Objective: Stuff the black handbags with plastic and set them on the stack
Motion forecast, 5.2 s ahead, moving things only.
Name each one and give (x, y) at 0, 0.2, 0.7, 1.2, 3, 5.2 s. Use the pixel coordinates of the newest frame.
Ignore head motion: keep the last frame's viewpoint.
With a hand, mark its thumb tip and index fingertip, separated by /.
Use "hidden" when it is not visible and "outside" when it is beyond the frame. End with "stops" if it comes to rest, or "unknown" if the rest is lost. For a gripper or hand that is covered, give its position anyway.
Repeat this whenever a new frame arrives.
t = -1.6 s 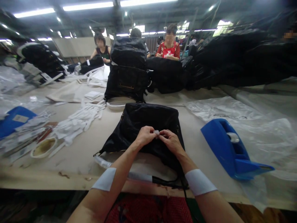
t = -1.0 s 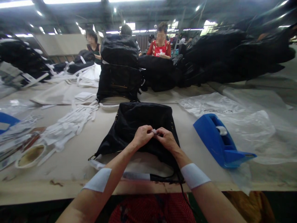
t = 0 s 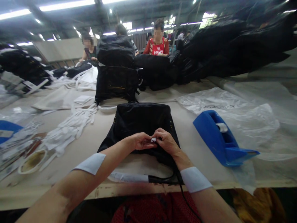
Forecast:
small white paper wrap: (154, 140) (154, 140) (152, 133) (152, 132) (149, 135) (151, 133)
left hand: (154, 140)/(154, 139) (154, 141)/(154, 140) (150, 136)/(150, 138) (151, 135)/(151, 135) (150, 140)/(152, 134) (153, 138)/(151, 129)
right hand: (156, 139)/(152, 140) (157, 139)/(151, 139) (153, 135)/(153, 136) (155, 134)/(154, 135) (146, 136)/(147, 135) unknown

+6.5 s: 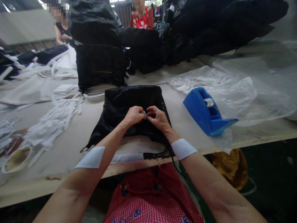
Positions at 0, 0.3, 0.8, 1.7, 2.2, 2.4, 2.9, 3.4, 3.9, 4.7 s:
black handbag: (131, 110) (130, 109) (130, 110) (132, 109) (131, 109) (132, 109) (135, 110) (136, 115) (135, 114) (127, 108)
right hand: (147, 118)/(146, 111) (145, 120)/(145, 116) (144, 121)/(144, 119) (144, 119)/(146, 117) (143, 119)/(145, 116) (144, 118)/(145, 117) (144, 119)/(146, 119) (131, 145)/(124, 143) (126, 141)/(123, 131) (241, 139)/(234, 144)

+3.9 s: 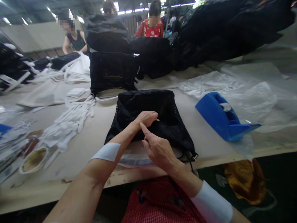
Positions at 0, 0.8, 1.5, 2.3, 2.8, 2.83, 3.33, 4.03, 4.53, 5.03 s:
black handbag: (148, 118) (141, 111) (142, 112) (139, 115) (145, 115) (145, 115) (146, 115) (144, 114) stops
right hand: (144, 144)/(139, 134) (275, 144)/(264, 150) (250, 114)/(251, 117) (255, 139)/(266, 143) (171, 125)/(172, 128) (168, 123)/(169, 126) (159, 120)/(161, 122) stops

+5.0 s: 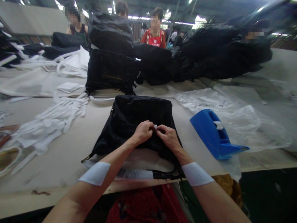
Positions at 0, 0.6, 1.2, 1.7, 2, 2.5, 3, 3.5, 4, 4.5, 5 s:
right hand: (156, 130)/(155, 131) (156, 131)/(156, 131) (162, 129)/(157, 126) (157, 127)/(155, 120) (161, 130)/(158, 128) (157, 129)/(156, 131) stops

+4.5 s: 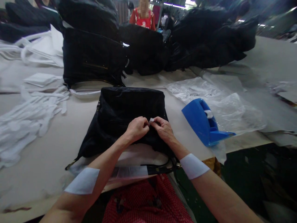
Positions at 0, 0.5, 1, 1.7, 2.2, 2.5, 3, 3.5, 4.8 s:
black handbag: (129, 116) (129, 116) (128, 117) (128, 116) (129, 116) (130, 118) (133, 119) (138, 125) (139, 123)
small white paper wrap: (152, 120) (152, 119) (151, 118) (150, 120) (146, 121) (150, 120) hidden hidden (148, 136)
left hand: (146, 126)/(148, 127) (145, 121)/(148, 122) (149, 122)/(149, 123) (149, 123)/(148, 123) (143, 121)/(144, 118) (141, 122)/(151, 116) (146, 125)/(147, 124) (138, 131)/(139, 131) (145, 133)/(149, 134)
right hand: (150, 122)/(150, 124) (150, 121)/(151, 124) (154, 121)/(152, 119) (152, 123)/(150, 124) (149, 125)/(146, 124) (165, 127)/(161, 121) (166, 132)/(164, 120) (168, 142)/(167, 127) (153, 128)/(148, 130)

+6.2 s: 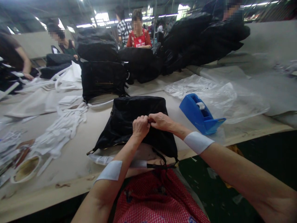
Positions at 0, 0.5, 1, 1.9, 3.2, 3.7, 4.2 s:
black handbag: (138, 122) (136, 123) (137, 128) (142, 128) (133, 108) (123, 139) (128, 135)
left hand: (148, 123)/(147, 122) (146, 122)/(148, 120) (90, 148)/(91, 142) (132, 132)/(130, 133) (102, 116)/(106, 124) (150, 176)/(157, 184) (128, 152)/(128, 149)
right hand: (153, 122)/(151, 122) (168, 137)/(165, 131) (162, 137)/(160, 131) (170, 151)/(177, 154) unknown

